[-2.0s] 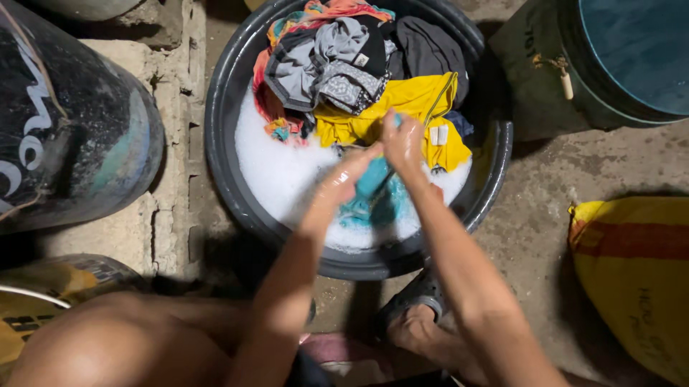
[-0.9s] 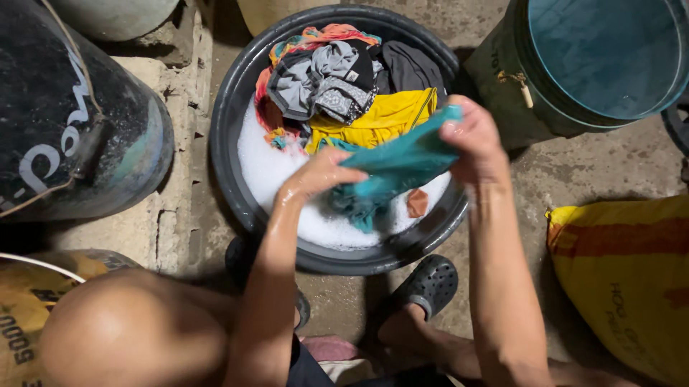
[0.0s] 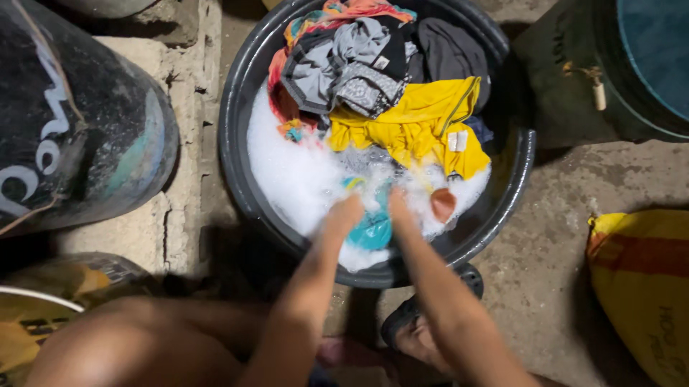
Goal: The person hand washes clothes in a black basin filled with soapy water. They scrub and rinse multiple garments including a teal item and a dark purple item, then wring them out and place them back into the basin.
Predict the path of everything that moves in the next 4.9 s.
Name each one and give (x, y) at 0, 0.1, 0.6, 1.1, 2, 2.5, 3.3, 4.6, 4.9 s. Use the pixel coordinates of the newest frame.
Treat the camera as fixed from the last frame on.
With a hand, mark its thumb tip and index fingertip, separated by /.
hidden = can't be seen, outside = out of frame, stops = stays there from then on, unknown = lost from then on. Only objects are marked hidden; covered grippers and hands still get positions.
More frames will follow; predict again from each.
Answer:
teal garment with yellow trim: (371, 223) (373, 219) (380, 181) (377, 181) (373, 186) (381, 188) (378, 176) (371, 208) (355, 183)
left hand: (360, 203)/(355, 199) (361, 203)/(352, 202) (391, 144)/(392, 141) (406, 185)/(409, 179) (352, 149)/(369, 158) (356, 177)/(361, 170) (339, 189)/(341, 189) (357, 165)/(364, 160) (353, 148)/(370, 151)
right hand: (383, 192)/(392, 190) (391, 190)/(399, 189) (424, 124)/(396, 144) (383, 103)/(380, 84) (382, 187)/(379, 179) (432, 126)/(434, 147) (357, 210)/(349, 215) (366, 214)/(361, 181) (353, 173)/(353, 176)

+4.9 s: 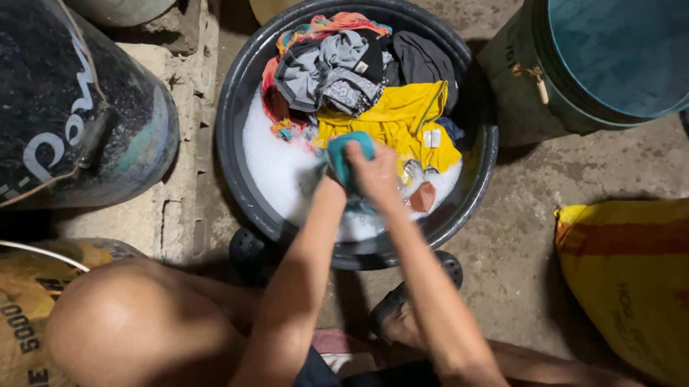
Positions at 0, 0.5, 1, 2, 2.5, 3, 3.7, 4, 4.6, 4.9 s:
teal garment with yellow trim: (350, 159) (383, 156) (386, 151) (380, 153) (382, 167) (378, 155) (375, 165) (374, 167) (380, 161) (384, 164)
left hand: (348, 132)/(363, 135) (385, 191)/(370, 189) (333, 146)/(338, 142) (355, 129)/(368, 131) (354, 148)/(355, 145) (352, 144)/(353, 133) (345, 178)/(336, 166) (345, 177)/(342, 154) (342, 116)/(330, 97) (381, 164)/(374, 118)
right hand: (347, 144)/(347, 149) (426, 70)/(421, 106) (451, 97)/(472, 99) (387, 135)/(378, 149) (451, 108)/(448, 120) (420, 127)/(404, 132) (360, 196)/(368, 170) (428, 159)/(430, 147) (442, 167)/(456, 151) (405, 151)/(397, 148)

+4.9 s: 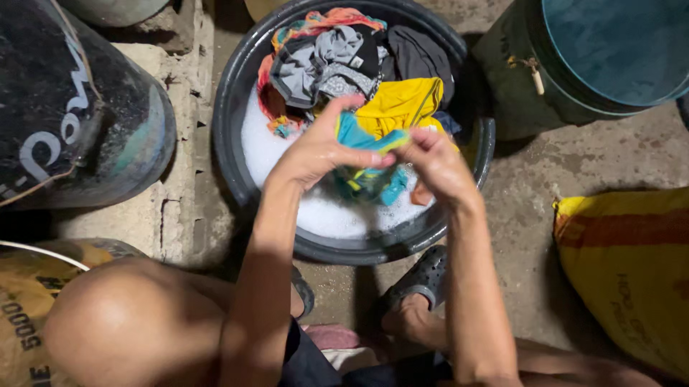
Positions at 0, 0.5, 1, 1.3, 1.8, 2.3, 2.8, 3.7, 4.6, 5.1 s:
teal garment with yellow trim: (369, 161) (378, 154) (362, 193) (364, 204) (381, 156) (364, 176) (361, 159) (366, 195) (369, 174) (356, 168)
left hand: (366, 161)/(358, 115) (343, 125)/(349, 120) (352, 180)/(342, 171) (349, 189)/(344, 179) (361, 139)/(355, 126) (350, 189)/(338, 173) (333, 130)/(347, 133) (349, 198)/(352, 188) (378, 145)/(380, 150) (342, 127)/(338, 121)
right hand: (390, 147)/(382, 145) (415, 119)/(421, 118) (378, 178)/(385, 182) (389, 159)/(391, 165) (415, 118)/(422, 113) (369, 182)/(381, 172) (369, 138)/(363, 131) (373, 185)/(383, 179) (408, 92)/(410, 117) (378, 176)/(376, 175)

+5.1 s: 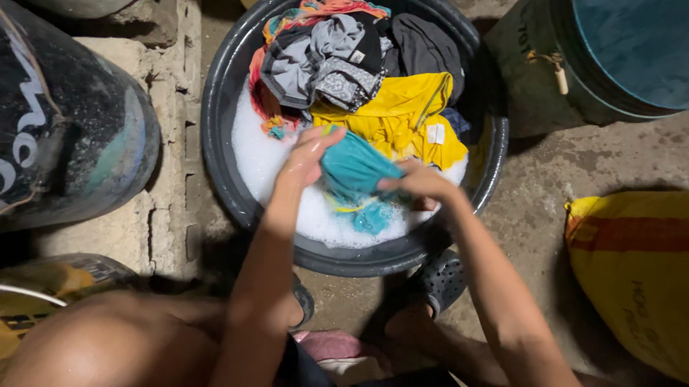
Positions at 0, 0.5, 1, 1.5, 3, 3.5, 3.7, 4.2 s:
teal garment with yellow trim: (358, 177) (369, 188) (363, 179) (373, 184) (360, 151) (368, 167) (358, 160) (369, 195)
left hand: (344, 134)/(340, 125) (353, 202)/(348, 192) (333, 123)/(347, 128) (374, 152)/(385, 153) (356, 138)/(368, 141) (331, 143)/(327, 144) (362, 207)/(361, 194) (364, 208)/(360, 198)
right hand: (382, 187)/(380, 184) (383, 188)/(384, 186) (386, 183)/(386, 173) (394, 112)/(391, 132) (362, 139)/(359, 147) (424, 121)/(432, 127) (371, 192)/(370, 189) (396, 184)/(403, 189)

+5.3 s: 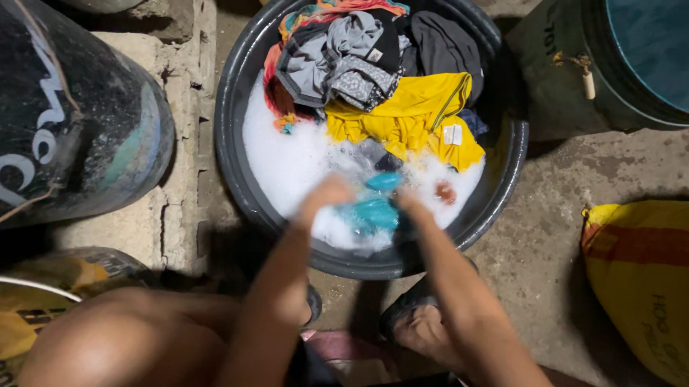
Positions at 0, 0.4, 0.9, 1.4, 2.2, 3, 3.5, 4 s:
teal garment with yellow trim: (376, 206) (375, 185) (363, 177) (388, 173) (379, 182) (393, 182) (392, 186) (361, 169)
left hand: (348, 186)/(348, 185) (376, 164)/(388, 163) (400, 180)/(403, 183) (350, 145)/(362, 141) (360, 152)/(349, 154) (323, 184)/(329, 181) (357, 189)/(358, 186) (364, 145)/(376, 146)
right hand: (385, 194)/(389, 187) (422, 122)/(402, 130) (364, 125)/(363, 110) (491, 124)/(449, 122) (423, 123)/(417, 142) (354, 195)/(346, 200) (350, 202)/(348, 201) (349, 162)/(348, 158)

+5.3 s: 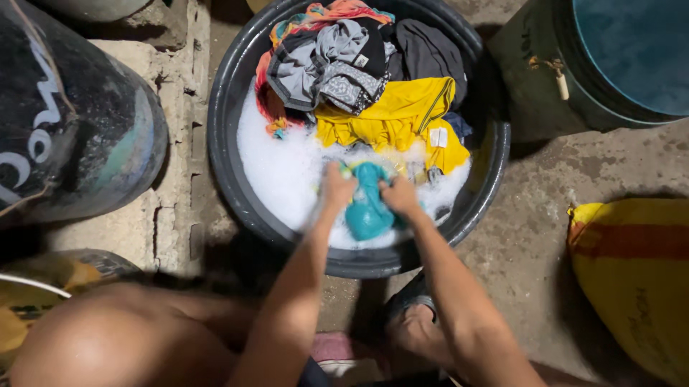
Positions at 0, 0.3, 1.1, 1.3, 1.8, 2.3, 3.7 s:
teal garment with yellow trim: (368, 202) (369, 223) (367, 185) (368, 191) (360, 217) (372, 209) (368, 201)
left hand: (349, 174)/(335, 163) (350, 202)/(348, 203) (309, 138)/(306, 134) (314, 147)/(305, 147) (340, 185)/(336, 183) (368, 146)/(379, 149) (355, 172)/(347, 166)
right hand: (381, 181)/(389, 189) (381, 186)/(384, 189) (438, 178)/(445, 166) (405, 176)/(420, 168) (391, 178)/(397, 181) (387, 128)/(378, 152) (411, 163)/(402, 160)

